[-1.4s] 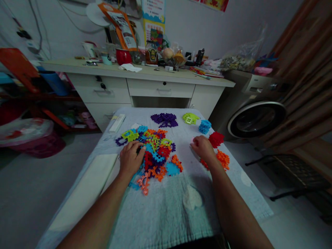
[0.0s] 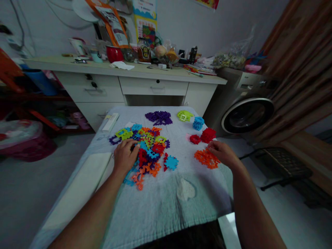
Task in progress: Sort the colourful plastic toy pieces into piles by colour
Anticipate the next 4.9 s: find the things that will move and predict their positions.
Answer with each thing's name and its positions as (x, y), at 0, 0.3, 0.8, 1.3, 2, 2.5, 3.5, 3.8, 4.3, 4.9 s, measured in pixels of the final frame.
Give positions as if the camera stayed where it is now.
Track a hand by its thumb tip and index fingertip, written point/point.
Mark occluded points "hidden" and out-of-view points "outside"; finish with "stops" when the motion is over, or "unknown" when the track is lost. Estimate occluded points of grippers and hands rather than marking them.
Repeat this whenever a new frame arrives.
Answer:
solid blue square piece: (172, 163) (172, 163) (172, 162) (173, 154) (176, 150) (184, 131) (187, 127) stops
right hand: (210, 149)/(209, 150) (213, 153)/(212, 153) (178, 165)/(175, 157) (175, 157)/(173, 156) (177, 155)/(176, 146) (185, 133)/(187, 130) (180, 135)/(182, 135) (180, 135)/(183, 135) (175, 137)/(175, 134) (165, 139)/(165, 135)

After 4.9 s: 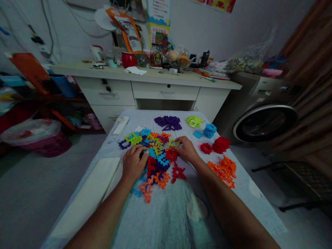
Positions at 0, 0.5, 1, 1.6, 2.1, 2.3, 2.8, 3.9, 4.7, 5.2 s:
lime green plastic piece: (175, 144) (190, 120) (191, 119) (193, 120) (193, 120) (193, 120) (193, 120) (193, 120) (193, 120) hidden
purple plastic piece: hidden hidden hidden hidden hidden (160, 129) (161, 137) (167, 129) (168, 128) hidden
orange plastic piece: (165, 137) (165, 137) (165, 137) (165, 137) (165, 137) (165, 137) (165, 137) (165, 137) (167, 145) (187, 146)
right hand: (175, 146)/(175, 142) (192, 120)/(191, 118) (193, 116)/(194, 116) (173, 127)/(175, 124) (170, 130)/(166, 131) (164, 130)/(161, 133) (163, 140)/(164, 139) (169, 133)/(169, 130) (172, 145)/(170, 146) (192, 147)/(193, 148)

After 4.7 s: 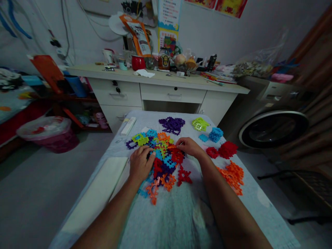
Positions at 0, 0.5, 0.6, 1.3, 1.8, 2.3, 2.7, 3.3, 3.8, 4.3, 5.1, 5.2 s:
orange plastic piece: (173, 147) (194, 150) (207, 153) (235, 173) hidden hidden hidden hidden hidden hidden hidden hidden
red plastic piece: (177, 156) (177, 156) (177, 156) (177, 156) (177, 156) (176, 149) (207, 148) (213, 152) (215, 152) (215, 152) hidden hidden
red plastic piece: hidden (178, 157) (178, 157) (178, 157) (178, 157) (178, 157) (178, 157) (178, 157) (178, 157) (178, 156) (211, 149) (212, 149)
right hand: (178, 147)/(176, 148) (199, 150)/(200, 152) (210, 154)/(212, 156) (238, 175)/(237, 175) (200, 161)/(199, 156) (174, 151)/(175, 146) (204, 150)/(208, 145) (215, 154)/(215, 151) (196, 155)/(194, 151) (179, 165)/(178, 154) (210, 150)/(215, 149) (211, 151)/(217, 150)

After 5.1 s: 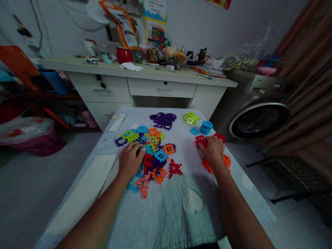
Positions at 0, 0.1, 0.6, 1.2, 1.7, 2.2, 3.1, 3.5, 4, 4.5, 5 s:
orange square piece: (169, 149) (169, 149) (169, 149) (169, 149) (173, 147) (204, 144) (223, 162) stops
purple square piece: (173, 148) (173, 148) (173, 148) (173, 148) (173, 148) (173, 148) (173, 148) (173, 148) (173, 148) (172, 148) (174, 134)
right hand: (200, 142)/(205, 141) (201, 143)/(207, 142) (202, 144)/(206, 143) (174, 154)/(168, 143) (174, 152)/(175, 145) (205, 148)/(206, 145) (223, 165)/(223, 159) (220, 161)/(218, 156) (201, 155)/(198, 149) (174, 153)/(171, 146) (174, 139)/(174, 134)

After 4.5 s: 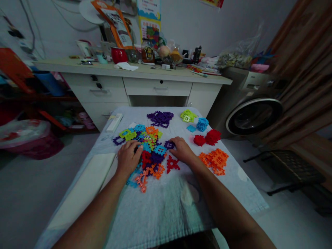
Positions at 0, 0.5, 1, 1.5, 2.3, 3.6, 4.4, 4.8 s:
purple square piece: (169, 145) (171, 132) (167, 117) (167, 117) (167, 117) hidden hidden hidden
blue four-hole square piece: (160, 149) (160, 149) (160, 149) (160, 149) (167, 138) (189, 127) stops
right hand: (171, 150)/(168, 143) (171, 136)/(171, 132) (171, 120)/(172, 120) (168, 127)/(167, 127) (173, 137)/(171, 134) (191, 126)/(189, 126) (154, 144)/(149, 140) (155, 147)/(151, 142)

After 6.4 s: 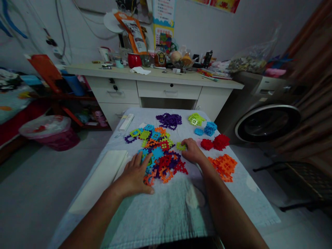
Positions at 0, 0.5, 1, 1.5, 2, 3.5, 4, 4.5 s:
lime green square piece: (181, 147) (184, 144) (187, 122) (192, 117) (192, 117) (191, 117) (191, 117) hidden
blue square frame piece: (149, 128) (149, 128) (149, 128) (149, 128) (149, 128) (153, 130) (168, 125) (189, 118)
left hand: (150, 190)/(149, 155) (160, 171)/(153, 149) (145, 134)/(138, 131) (146, 135)/(140, 131) (146, 134)/(140, 130) (144, 132)/(146, 131) (146, 135)/(146, 133) (146, 135)/(146, 134)
right hand: (184, 152)/(181, 146) (186, 149)/(185, 142) (188, 127)/(188, 123) (196, 115)/(199, 115) (195, 120)/(197, 117) (155, 132)/(149, 130) (172, 125)/(173, 123) (191, 117)/(192, 115)

